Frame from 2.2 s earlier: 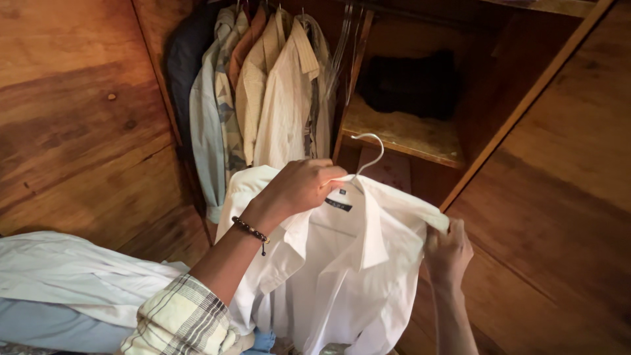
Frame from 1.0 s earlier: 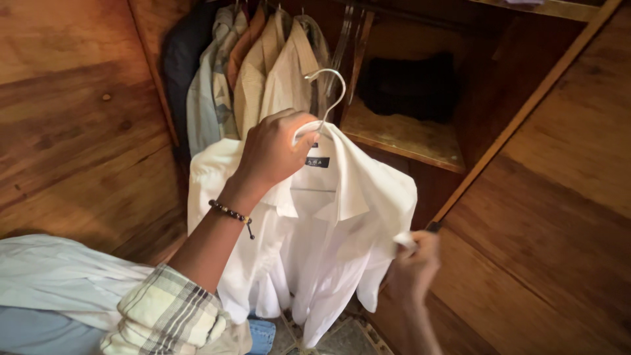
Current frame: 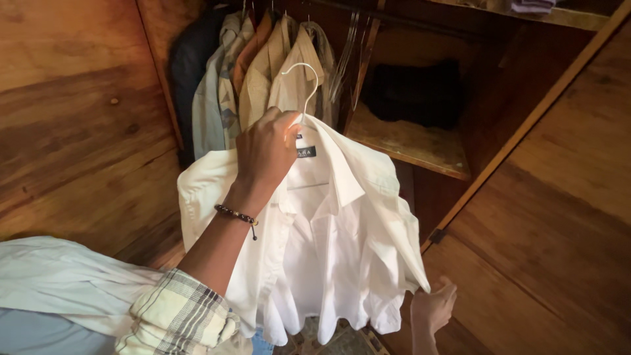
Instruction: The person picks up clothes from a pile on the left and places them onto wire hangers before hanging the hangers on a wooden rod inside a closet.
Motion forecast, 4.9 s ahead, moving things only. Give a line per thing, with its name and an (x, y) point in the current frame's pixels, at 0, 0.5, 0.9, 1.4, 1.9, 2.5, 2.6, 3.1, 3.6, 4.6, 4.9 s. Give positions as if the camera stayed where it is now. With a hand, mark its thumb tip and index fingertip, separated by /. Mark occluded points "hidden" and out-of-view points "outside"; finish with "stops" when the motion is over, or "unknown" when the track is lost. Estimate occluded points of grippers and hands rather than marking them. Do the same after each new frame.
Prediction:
white shirt with black label: (301, 217) (301, 214) (299, 209) (294, 212) (299, 213) (312, 246) (314, 254) (330, 278) (358, 261) (360, 277) (363, 277)
white wire hanger: (304, 113) (298, 101) (281, 91) (287, 87) (311, 117) (333, 155) (336, 164) (366, 201) (424, 205) (407, 212) (413, 214)
left hand: (298, 130)/(297, 115) (293, 117)/(290, 104) (278, 106)/(274, 93) (283, 101)/(279, 86) (308, 129)/(291, 123) (327, 168)/(309, 163) (329, 176)/(312, 169) (355, 215)/(341, 198) (300, 181)/(284, 199) (383, 207)/(384, 209) (400, 222)/(396, 210)
right hand: (424, 294)/(443, 281) (403, 290)/(402, 285) (451, 277)/(459, 273) (419, 304)/(427, 305) (395, 245)/(402, 236) (341, 229)/(343, 219) (354, 218)/(354, 217) (376, 169)/(359, 173) (448, 171)/(434, 180) (423, 182)/(408, 190) (429, 188)/(415, 195)

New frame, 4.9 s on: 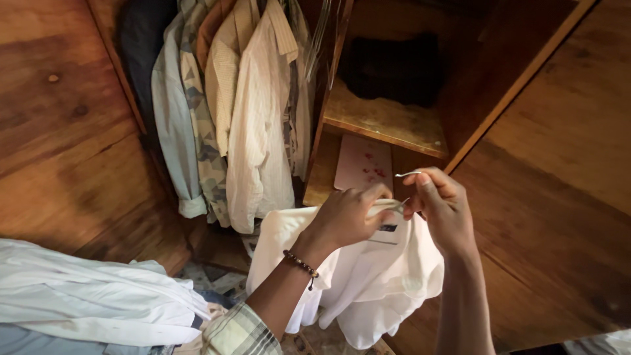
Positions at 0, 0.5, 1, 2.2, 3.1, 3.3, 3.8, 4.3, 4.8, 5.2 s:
white shirt with black label: (355, 268) (362, 270) (380, 270) (352, 270) (265, 278) (254, 280) (243, 279) (246, 284) (267, 289) (290, 299)
white wire hanger: (404, 203) (398, 198) (421, 192) (389, 194) (316, 206) (302, 205) (287, 204) (286, 211) (314, 222) (350, 229)
pale pinkish-white shirt: (89, 291) (89, 291) (89, 291) (89, 291) outside outside outside outside outside (45, 291)
left hand: (392, 212)/(387, 198) (380, 207)/(380, 201) (372, 230)/(362, 198) (316, 243)/(304, 249) outside outside (74, 280)/(74, 270) outside outside (134, 156)/(121, 151)
right hand: (421, 176)/(406, 183) (380, 209)/(390, 210) (411, 194)/(404, 205) (376, 197)/(376, 196) (301, 209)/(310, 208) (288, 209)/(296, 206) (272, 208)/(284, 207) (273, 217)/(284, 212) (300, 226)/(307, 228) (336, 257)/(336, 229)

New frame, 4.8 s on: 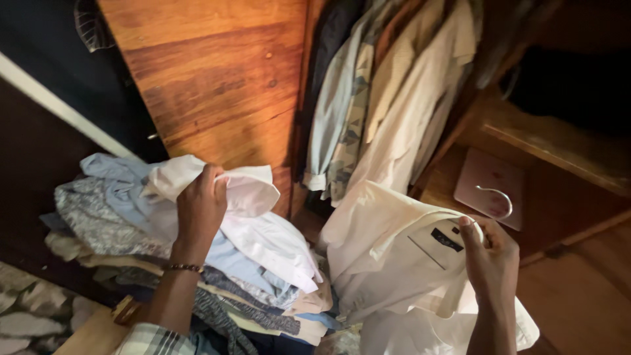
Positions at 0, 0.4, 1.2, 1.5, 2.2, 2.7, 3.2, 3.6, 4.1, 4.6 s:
white shirt with black label: (409, 266) (433, 284) (506, 315) (500, 298) (508, 304) (517, 309) (505, 300) (506, 301) (531, 304) (541, 308)
white wire hanger: (478, 221) (523, 239) (599, 273) (590, 252) (600, 258) (623, 274) (602, 256) (621, 260) outside outside
pale pinkish-white shirt: (251, 217) (327, 196) (501, 205) (579, 225) (605, 228) outside (618, 231) (581, 207) (580, 210) (560, 225)
left hand: (226, 178)/(221, 174) (347, 117)/(339, 111) (510, 147)/(496, 135) (549, 193)/(535, 184) (516, 205)/(518, 201) (593, 215)/(580, 205) (530, 228)/(544, 224) (488, 173)/(474, 171) (482, 200)/(480, 185) (440, 249)/(449, 235)
right hand: (464, 220)/(464, 224) (497, 262)/(502, 235) (575, 280)/(576, 265) (560, 260)/(562, 248) (581, 265)/(570, 262) (598, 277)/(602, 264) (574, 265)/(574, 255) (588, 266)/(587, 254) (605, 270)/(605, 260) (628, 267)/outside

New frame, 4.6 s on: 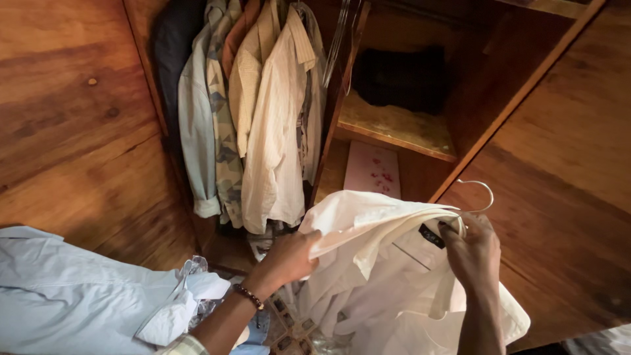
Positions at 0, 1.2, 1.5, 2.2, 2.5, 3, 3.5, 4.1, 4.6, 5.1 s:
white shirt with black label: (399, 281) (411, 282) (394, 283) (343, 273) (339, 278) (320, 267) (300, 249) (292, 236) (292, 227) (285, 213)
white wire hanger: (459, 212) (458, 213) (432, 212) (383, 197) (379, 200) (364, 199) (318, 155) (300, 129) (286, 116) (269, 83)
pale pinkish-white shirt: (345, 222) (343, 237) (332, 235) (284, 226) (284, 226) (377, 224) (407, 227) (405, 232) (404, 209) (379, 202)
left hand: (314, 256)/(320, 239) (344, 260)/(319, 261) (415, 234)/(429, 192) (356, 207)/(371, 198) (352, 212)/(372, 204) (368, 221)/(356, 202) (328, 170)/(315, 165) (308, 141)/(288, 144) (300, 131)/(278, 135) (288, 98)/(267, 100)
right hand: (442, 224)/(447, 212) (443, 224)/(442, 218) (420, 228)/(421, 216) (412, 219)/(406, 210) (383, 214)/(390, 206) (414, 207)/(412, 199) (460, 213)/(472, 215) (440, 235)/(444, 234) (455, 228)/(452, 218) (430, 276)/(441, 280)

